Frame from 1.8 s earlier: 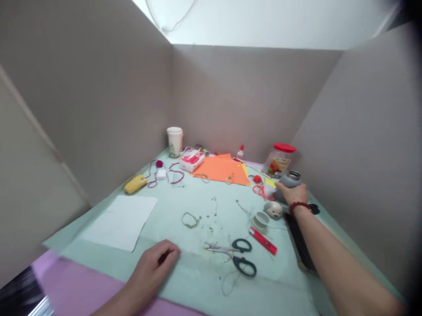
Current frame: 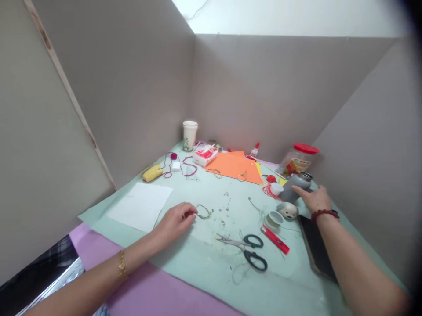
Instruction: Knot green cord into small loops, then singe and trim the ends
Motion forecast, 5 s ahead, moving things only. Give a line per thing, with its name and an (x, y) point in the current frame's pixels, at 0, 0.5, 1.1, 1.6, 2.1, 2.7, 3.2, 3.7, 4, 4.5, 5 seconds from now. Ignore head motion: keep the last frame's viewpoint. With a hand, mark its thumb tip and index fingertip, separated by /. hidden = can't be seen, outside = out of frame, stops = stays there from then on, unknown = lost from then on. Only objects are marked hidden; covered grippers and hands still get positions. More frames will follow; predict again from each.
green cord loop with beads: (202, 212) (219, 207) (249, 211) (243, 214) (296, 196) (264, 214) (260, 215) (262, 218) (262, 220) (262, 227) (262, 234)
left hand: (193, 216)/(198, 217) (214, 208)/(215, 212) (241, 204)/(242, 208) (243, 218)/(244, 220) (228, 206)/(231, 210) (269, 212)/(276, 212) (264, 217)/(268, 218) (264, 218)/(265, 220) (263, 218)/(270, 222) (265, 213)/(266, 224) (265, 219)/(266, 231)

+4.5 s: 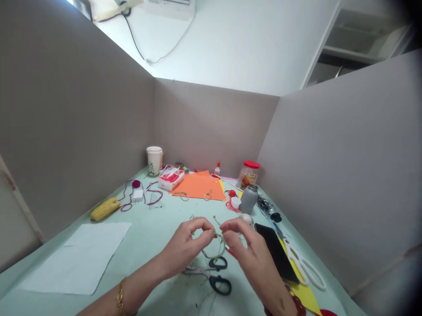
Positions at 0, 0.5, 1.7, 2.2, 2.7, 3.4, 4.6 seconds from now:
green cord loop with beads: (214, 246) (215, 253) (214, 253) (214, 256) (212, 275) (203, 261) (180, 228)
left hand: (213, 230)/(215, 241) (214, 237)/(215, 249) (216, 242)/(217, 248) (215, 250)/(216, 254) (211, 267)/(213, 270) (202, 251)/(204, 254) (179, 224)/(183, 224)
right hand: (223, 231)/(222, 234) (220, 237)/(222, 246) (218, 239)/(224, 254) (218, 247)/(229, 259) (217, 261)/(233, 274) (208, 247)/(220, 259) (187, 190)/(188, 190)

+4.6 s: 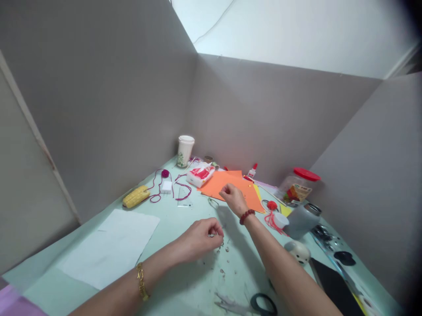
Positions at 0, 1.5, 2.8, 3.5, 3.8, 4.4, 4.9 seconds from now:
green cord loop with beads: (218, 244) (214, 246) (211, 240) (209, 238) (209, 236) (209, 235) (209, 240)
green cord loop with dangling ends: (214, 202) (248, 205) (246, 224) (234, 229) (235, 235) (232, 225) (230, 236)
left hand: (218, 239)/(221, 239) (229, 231)/(229, 218) (223, 224)/(228, 230) (220, 219)/(218, 226) (219, 219)/(217, 224) (215, 220)/(217, 221) (221, 219)/(216, 226)
right hand: (220, 191)/(221, 192) (247, 195)/(251, 200) (244, 212)/(247, 217) (238, 220)/(236, 222) (230, 226)/(229, 228) (235, 222)/(235, 219) (224, 227)/(222, 231)

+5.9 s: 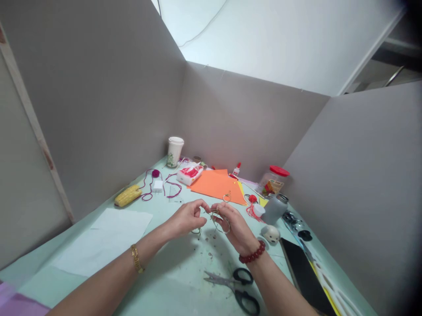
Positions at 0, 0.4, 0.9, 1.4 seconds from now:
green cord loop with beads: (196, 230) (198, 226) (196, 226) (193, 219)
left hand: (203, 220)/(208, 215) (206, 216)/(207, 216) (204, 215)/(205, 216) (200, 217)/(200, 220)

